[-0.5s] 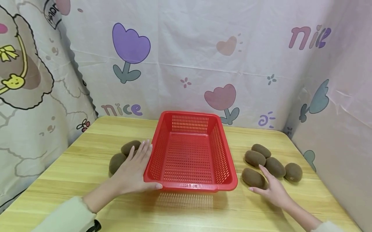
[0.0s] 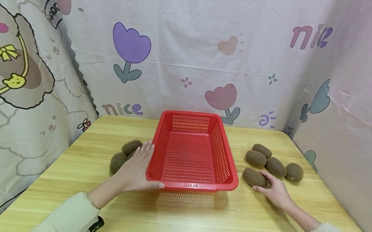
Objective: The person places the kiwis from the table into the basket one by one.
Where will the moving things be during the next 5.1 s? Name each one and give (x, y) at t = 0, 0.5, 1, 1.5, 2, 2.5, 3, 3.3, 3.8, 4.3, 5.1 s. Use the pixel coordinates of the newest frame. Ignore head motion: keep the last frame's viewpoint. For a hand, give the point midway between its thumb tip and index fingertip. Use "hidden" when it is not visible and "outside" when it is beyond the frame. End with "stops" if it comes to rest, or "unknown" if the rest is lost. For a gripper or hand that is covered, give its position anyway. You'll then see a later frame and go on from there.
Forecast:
brown kiwi: (254, 178) (253, 176) (251, 162) (245, 149) (224, 144) (201, 156) (190, 174) stops
right hand: (254, 182) (253, 179) (252, 166) (246, 153) (223, 148) (199, 159) (190, 177) (192, 175) (211, 149) (235, 148) (249, 155)

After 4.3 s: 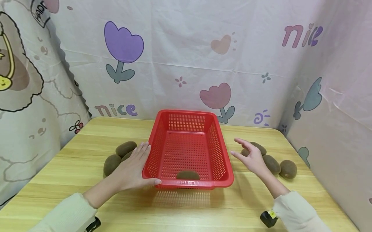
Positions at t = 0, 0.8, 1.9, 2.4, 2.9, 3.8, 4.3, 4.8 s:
brown kiwi: (248, 154) (250, 157) (244, 159) (242, 159) (241, 152) (222, 141) (202, 148) (196, 161)
right hand: (231, 147) (244, 153) (241, 159) (240, 157) (239, 151) (219, 142) (195, 149) (192, 163)

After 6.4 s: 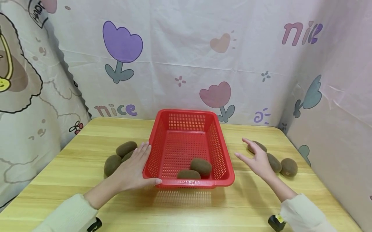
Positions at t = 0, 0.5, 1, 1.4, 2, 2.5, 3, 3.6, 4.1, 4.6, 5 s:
brown kiwi: (274, 163) (274, 163) (270, 162) (269, 162) (266, 165) (261, 162) (256, 154) (241, 142) (220, 137) (201, 143) (197, 149)
right hand: (237, 147) (259, 156) (267, 161) (266, 163) (263, 166) (260, 162) (254, 154) (238, 142) (216, 138) (196, 143) (193, 149)

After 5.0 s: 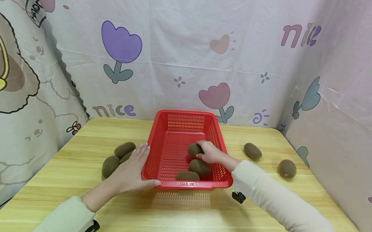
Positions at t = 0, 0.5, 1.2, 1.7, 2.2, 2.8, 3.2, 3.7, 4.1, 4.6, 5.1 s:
brown kiwi: (253, 151) (253, 151) (253, 151) (253, 151) (252, 151) (252, 152) (252, 152) (249, 149) (246, 146) (240, 138) (222, 138)
right hand: (193, 150) (195, 141) (224, 134) (243, 141) (252, 148) (254, 153) (252, 154) (250, 150) (247, 146) (241, 139) (223, 140)

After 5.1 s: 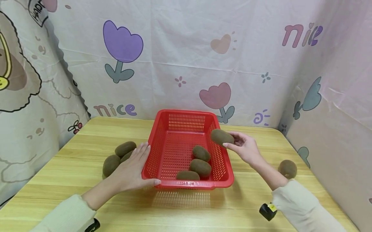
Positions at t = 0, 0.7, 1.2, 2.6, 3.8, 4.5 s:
brown kiwi: (222, 138) (192, 151) (171, 167) (166, 167) stops
right hand: (223, 140) (190, 153) (168, 168) (224, 143) (289, 161) (288, 167)

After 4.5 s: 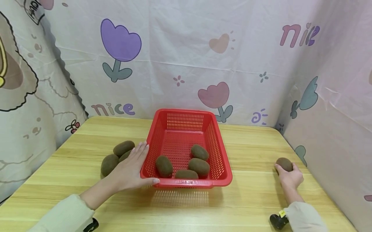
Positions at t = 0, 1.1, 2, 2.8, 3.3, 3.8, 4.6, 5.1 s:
brown kiwi: (284, 165) (270, 151) (242, 139) (203, 139) (184, 155) (179, 157) (175, 135) (175, 135)
right hand: (285, 165) (269, 150) (239, 138) (198, 139) (178, 155) (179, 156) (211, 153) unknown

